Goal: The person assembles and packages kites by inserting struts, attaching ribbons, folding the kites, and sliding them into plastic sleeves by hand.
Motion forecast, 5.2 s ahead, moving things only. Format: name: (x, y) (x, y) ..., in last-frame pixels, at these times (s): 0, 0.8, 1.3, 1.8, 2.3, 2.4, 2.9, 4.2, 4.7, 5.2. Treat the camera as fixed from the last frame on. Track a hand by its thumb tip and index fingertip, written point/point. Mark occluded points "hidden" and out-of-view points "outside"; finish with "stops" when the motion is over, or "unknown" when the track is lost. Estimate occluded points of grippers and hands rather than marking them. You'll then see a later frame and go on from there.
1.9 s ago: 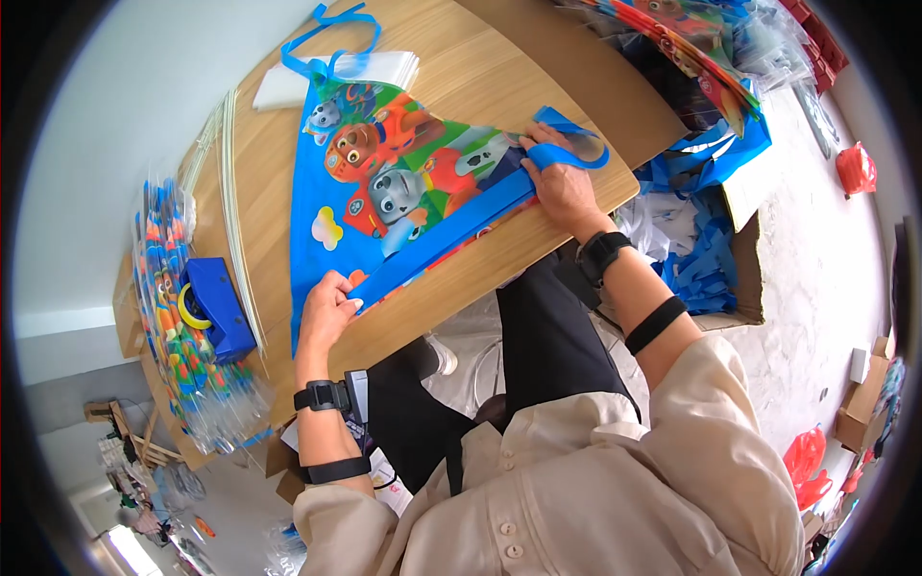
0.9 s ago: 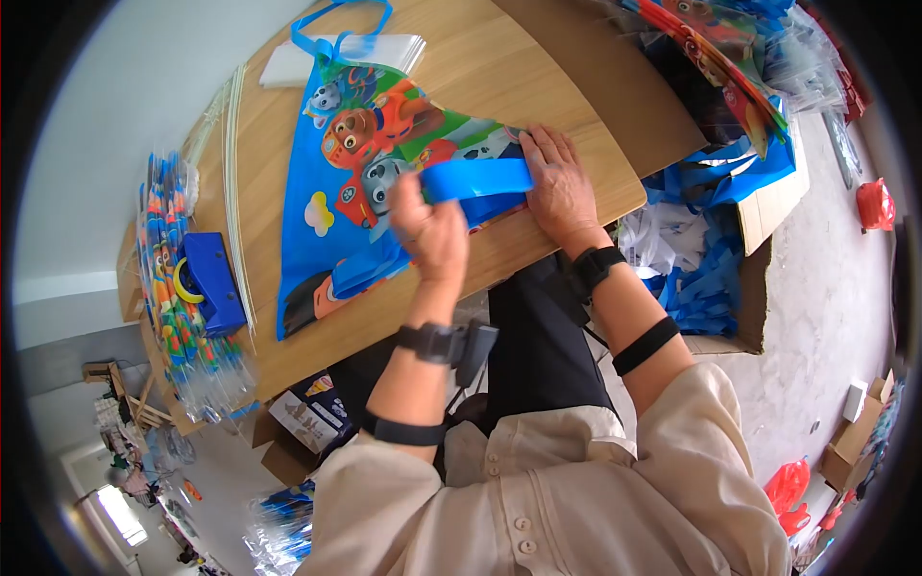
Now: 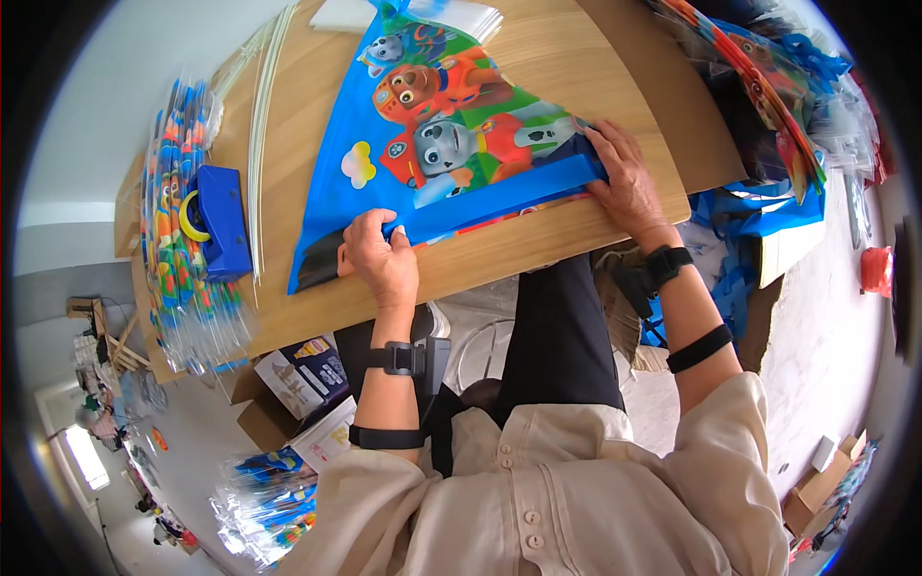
blue cartoon kite with ribbons: (425, 147) (421, 148) (417, 147) (417, 138) (418, 134) (419, 134) (423, 134) (397, 122) (411, 120) (410, 126)
thin white kite strut: hidden hidden hidden hidden hidden hidden hidden (249, 105) (437, 168) (430, 170)
left hand: (399, 228)/(394, 215) (400, 251)/(391, 226) (388, 240)/(387, 219) (370, 204)/(375, 192) (376, 194)/(374, 191) (375, 195)/(373, 192) (380, 183)/(361, 145) (259, 207)/(257, 210) (299, 230)/(302, 226) (394, 185)/(393, 180)
right hand: (592, 173)/(590, 125) (576, 201)/(558, 166) (576, 164)/(562, 150) (545, 134)/(559, 137) (545, 127)/(560, 127) (548, 122)/(557, 112) (563, 128)/(565, 88) (427, 248)/(415, 196) stops

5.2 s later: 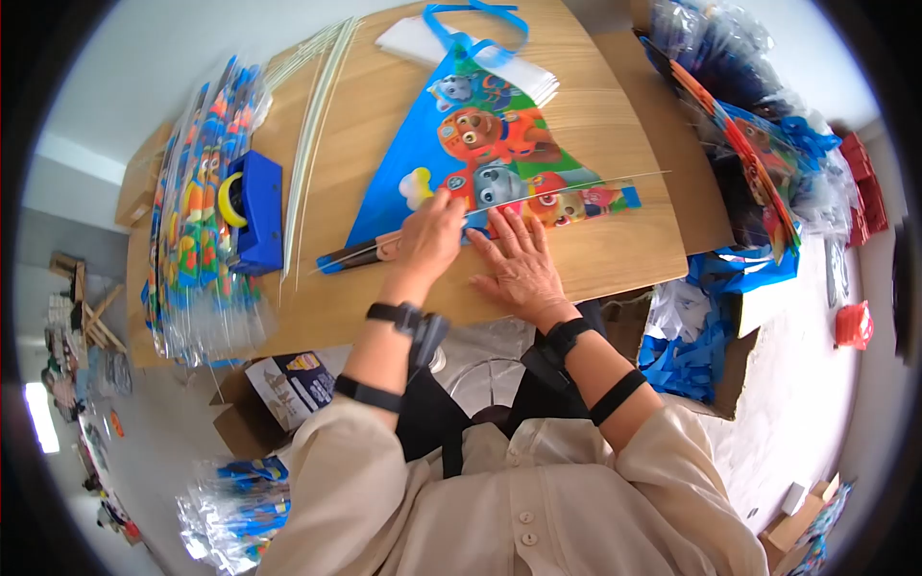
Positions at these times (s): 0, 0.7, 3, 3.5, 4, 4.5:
thin white kite strut: (490, 207) (469, 226) hidden (462, 229) (470, 228) (479, 226)
small piece of clear tape: hidden hidden (233, 247) (236, 261) (244, 271) (412, 229)
left hand: (455, 215)/(456, 210) (448, 227)/(445, 222) (231, 246)/(228, 236) (225, 255)/(219, 249) (240, 262)/(232, 266) (404, 225)/(403, 215)

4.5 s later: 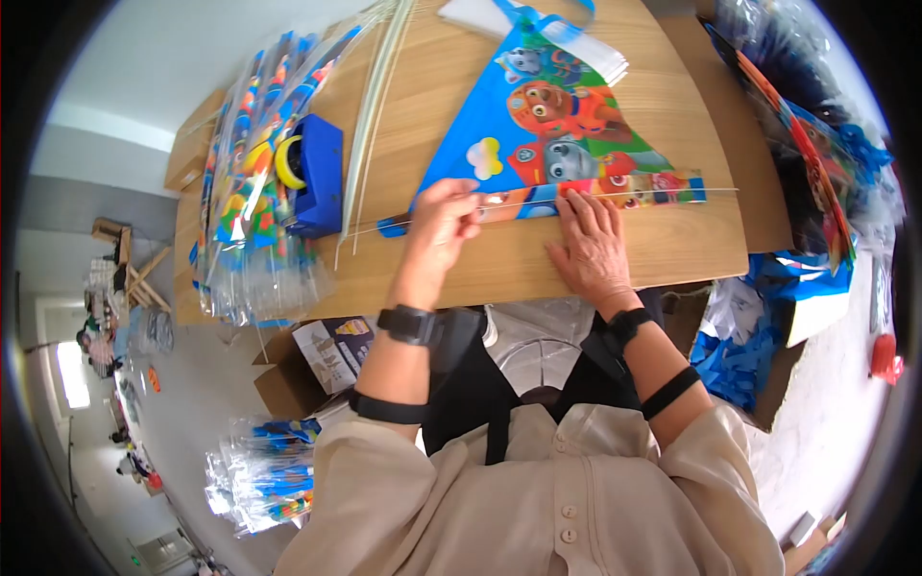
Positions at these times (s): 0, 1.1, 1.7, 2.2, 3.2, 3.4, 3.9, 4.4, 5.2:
blue cartoon kite with ribbons: (547, 138) (550, 134) (552, 165) (568, 176) (554, 186) (553, 188) (577, 195) (624, 177) (599, 190)
thin white kite strut: (547, 200) (548, 200) (546, 232) (576, 233) (550, 239) (549, 242) (578, 237) (665, 210) (577, 237)
left hand: (471, 193)/(470, 183) (473, 176)/(461, 154) (437, 204)/(433, 194) (441, 217)/(440, 215) (435, 226)/(438, 221) (419, 236)/(425, 229) (621, 190)/(610, 160) (686, 145)/(657, 126) (589, 161)/(603, 137)
right hand: (556, 240)/(566, 192) (559, 220)/(560, 204) (562, 242)/(567, 236) (584, 210)/(584, 201) (588, 218)/(600, 181) (588, 215)/(601, 178) (586, 215)/(605, 176) (599, 216)/(608, 179) (589, 217)/(608, 179)

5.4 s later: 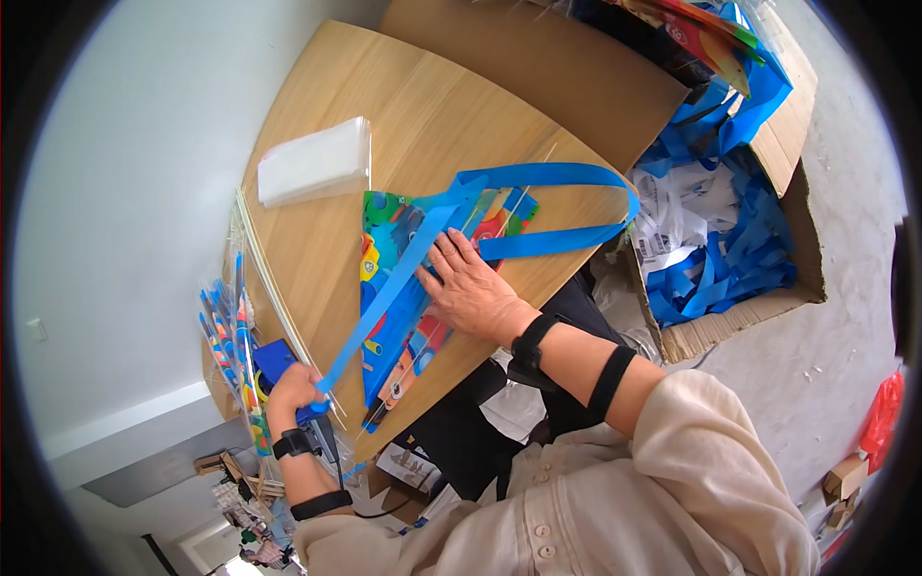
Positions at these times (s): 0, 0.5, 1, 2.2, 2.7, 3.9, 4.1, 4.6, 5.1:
blue cartoon kite with ribbons: (409, 288) (432, 245) (454, 234) (419, 262) (413, 271) (410, 283) (404, 288) (405, 295) (396, 297)
thin white kite strut: (428, 337) (501, 227) (502, 227) (500, 232) (436, 321) (435, 319) (436, 321) (435, 327) (417, 341)
left hand: (323, 376)/(325, 365) (463, 174)/(439, 169) (443, 173)/(441, 165) (421, 203)/(405, 190) (399, 293)/(395, 275) (382, 320)/(380, 324) (368, 330)/(368, 334) (367, 358)/(365, 362) (373, 356)/(367, 361)
right hand: (429, 304)/(420, 260) (435, 297)/(417, 258) (436, 299)/(412, 262) (439, 296)/(430, 241) (431, 289)/(431, 232) (425, 265)/(426, 204) (426, 265)/(431, 205) (430, 261)/(432, 204) (392, 381)/(364, 353)

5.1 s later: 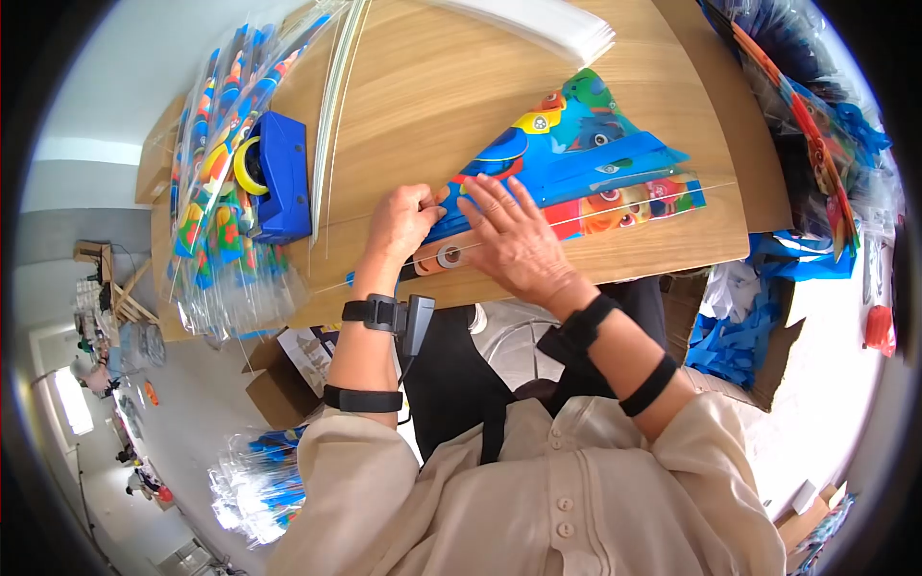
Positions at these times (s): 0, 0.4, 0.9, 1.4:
thin white kite strut: (555, 225) (551, 227) (552, 228) (577, 220)
left hand: (442, 208)/(428, 209) (445, 191)/(436, 201) (460, 166)/(444, 198) (454, 152)/(452, 199)
right hand: (473, 248)/(472, 195) (463, 251)/(468, 202) (470, 257)/(468, 214) (483, 237)/(509, 182)

